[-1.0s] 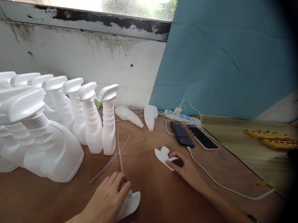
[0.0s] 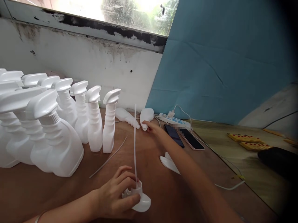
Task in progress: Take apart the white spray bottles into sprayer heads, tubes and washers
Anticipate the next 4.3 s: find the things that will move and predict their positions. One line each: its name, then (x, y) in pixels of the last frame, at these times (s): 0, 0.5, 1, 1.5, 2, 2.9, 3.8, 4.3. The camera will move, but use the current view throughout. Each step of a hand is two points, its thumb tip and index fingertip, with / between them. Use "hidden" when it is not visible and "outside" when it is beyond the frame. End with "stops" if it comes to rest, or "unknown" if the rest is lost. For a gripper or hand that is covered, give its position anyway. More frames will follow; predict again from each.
white trigger sprayer head with tube: (139, 198) (140, 200) (140, 198) (133, 172) (134, 172) (120, 172) (112, 186) (103, 136)
white plastic bottle: (147, 116) (166, 100) (160, 98) (161, 116) (176, 144) (174, 168) (176, 168) (225, 108)
left hand: (135, 205)/(139, 201) (137, 204)/(144, 205) (141, 206)/(145, 200) (130, 178)/(134, 164) (133, 180)/(126, 154) (126, 165)/(126, 172) (126, 190)/(127, 193) (125, 134)/(111, 128)
right hand: (146, 117)/(145, 117) (157, 106)/(158, 108) (153, 109)/(154, 110) (143, 134)/(146, 132) (150, 159)/(150, 151) (137, 182)/(142, 165) (138, 184)/(135, 180) (221, 123)/outside

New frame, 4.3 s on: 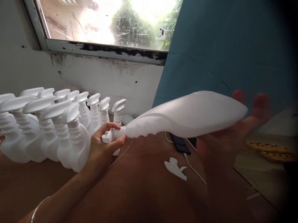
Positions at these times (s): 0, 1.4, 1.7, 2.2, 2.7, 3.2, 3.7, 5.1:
white trigger sprayer head with tube: (112, 136) (98, 113) (101, 119) (104, 126) (120, 146) (130, 147) (132, 148) (139, 113)
white plastic bottle: (189, 116) (165, 109) (172, 113) (160, 119) (169, 131) (160, 140) (173, 152) (127, 143)
left hand: (128, 135)/(118, 131) (114, 113)/(110, 107) (121, 121)/(117, 112) (125, 126)/(126, 120) (134, 145)/(138, 141) (139, 153)/(147, 146) (142, 154)/(151, 147) (124, 207)/(128, 204)
right hand: (193, 126)/(247, 91) (188, 118)/(188, 105) (209, 111)/(189, 112) (186, 112)/(186, 133) unknown

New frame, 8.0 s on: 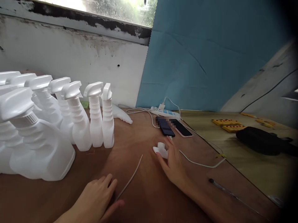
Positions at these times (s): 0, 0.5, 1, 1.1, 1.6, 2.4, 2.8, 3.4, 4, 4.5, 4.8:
white trigger sprayer head: (161, 151) (139, 153) (133, 164) (129, 167) (119, 157) stops
thin translucent dip tube: (130, 180) (130, 180) (130, 180) (130, 180) (130, 180) (130, 180) (130, 180) (130, 180) (130, 180) (163, 126) (126, 121)
left hand: (120, 198)/(114, 192) (109, 180)/(107, 191) (123, 177)/(128, 167) (126, 173)/(131, 166) (119, 161)/(120, 158) stops
right hand: (157, 154)/(160, 141) (140, 156)/(140, 150) (134, 166)/(135, 164) (131, 169)/(132, 166) (124, 158)/(121, 157) (121, 160)/(118, 157) (119, 162)/(119, 159) (121, 164)/(121, 152) (139, 156)/(133, 157) (140, 142)/(140, 141) (123, 146)/(122, 140)

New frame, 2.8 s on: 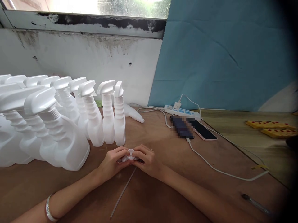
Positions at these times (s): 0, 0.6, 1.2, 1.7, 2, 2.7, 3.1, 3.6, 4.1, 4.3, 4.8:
thin translucent dip tube: (126, 186) (126, 186) (126, 186) (180, 125) (137, 119) (134, 124) (145, 122) (135, 120) (136, 125) (146, 119) (128, 133)
left hand: (131, 161)/(132, 157) (131, 161)/(132, 157) (132, 161)/(133, 157) (133, 160)/(133, 156) (132, 160)/(132, 157) (132, 162)/(126, 159) (133, 162)/(128, 162) (133, 162)/(127, 161) (133, 161)/(128, 154) (134, 162)/(128, 155) (134, 162)/(132, 156)
right hand: (131, 161)/(131, 158) (132, 162)/(132, 150) (151, 156)/(145, 157) (153, 142)/(152, 140) (134, 144)/(133, 138) (131, 149)/(130, 145) (132, 149)/(132, 147) (132, 150)/(130, 148) (130, 152)/(132, 153) (131, 151)/(129, 152) (129, 153)/(132, 153)

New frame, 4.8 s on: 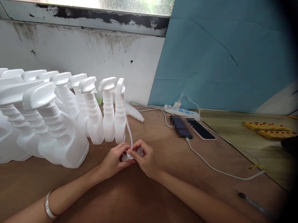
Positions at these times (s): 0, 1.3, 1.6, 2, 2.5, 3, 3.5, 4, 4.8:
white trigger sprayer head: (129, 155) (130, 156) (139, 149) (138, 155) (138, 161) (139, 161) (139, 164) (136, 155) (137, 155)
thin translucent dip tube: (129, 131) (121, 140) (154, 111) (151, 125) (142, 134) (142, 134) (149, 136) (155, 141) (159, 118)
left hand: (134, 160)/(133, 154) (136, 162)/(134, 154) (133, 159)/(136, 145) (132, 153)/(135, 151) (132, 156)/(133, 159) (134, 162)/(137, 152) (134, 164)/(139, 152) (131, 160)/(133, 157) (131, 160)/(135, 159)
right hand: (129, 151)/(133, 151) (132, 152)/(131, 154) (142, 137)/(140, 139) (141, 149)/(142, 144) (140, 158)/(140, 151) (145, 139)/(141, 137) (147, 138)/(149, 137) (154, 142)/(157, 144) (147, 129)/(147, 133)

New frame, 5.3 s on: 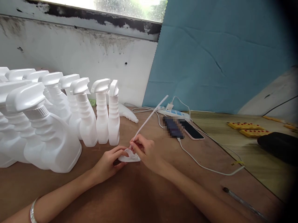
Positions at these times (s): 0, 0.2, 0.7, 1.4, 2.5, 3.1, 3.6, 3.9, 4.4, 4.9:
white trigger sprayer head: (129, 156) (128, 157) (127, 158) (130, 158) (132, 167) (164, 132) (172, 122) (174, 119) (153, 113) (142, 115)
thin translucent dip tube: (148, 118) (144, 130) (121, 145) (136, 124) (133, 137) (146, 121) (152, 111) (154, 110) (142, 111) hidden
right hand: (132, 143)/(132, 146) (129, 148)/(130, 150) (128, 149)/(131, 154) (124, 165)/(131, 145) (132, 173)/(130, 155) (162, 133)/(160, 129) (173, 117)/(170, 118) (173, 112)/(170, 113) (151, 108)/(150, 108) (135, 111)/(135, 110)

